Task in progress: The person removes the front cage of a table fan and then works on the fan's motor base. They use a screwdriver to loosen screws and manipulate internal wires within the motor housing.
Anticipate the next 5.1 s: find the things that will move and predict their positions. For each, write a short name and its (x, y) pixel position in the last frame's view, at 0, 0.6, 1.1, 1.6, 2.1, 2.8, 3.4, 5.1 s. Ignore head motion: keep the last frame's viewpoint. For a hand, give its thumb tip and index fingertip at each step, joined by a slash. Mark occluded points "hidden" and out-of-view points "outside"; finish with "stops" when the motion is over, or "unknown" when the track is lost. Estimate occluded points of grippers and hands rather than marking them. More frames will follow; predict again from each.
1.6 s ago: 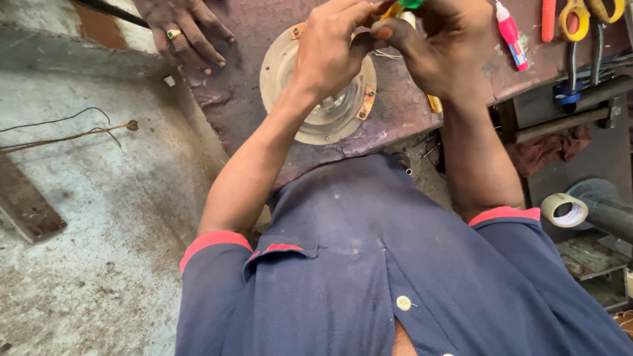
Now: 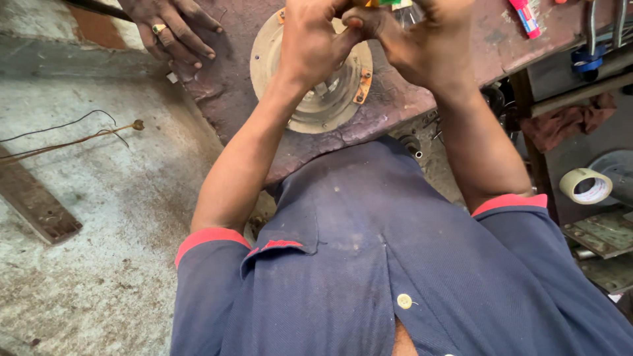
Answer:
yellow-shaft screwdriver with green handle: (378, 3) outside outside outside (546, 76) (445, 38) (441, 50) (473, 64)
left hand: (360, 21)/outside (378, 23)/(364, 0) (345, 33)/(345, 16) unknown

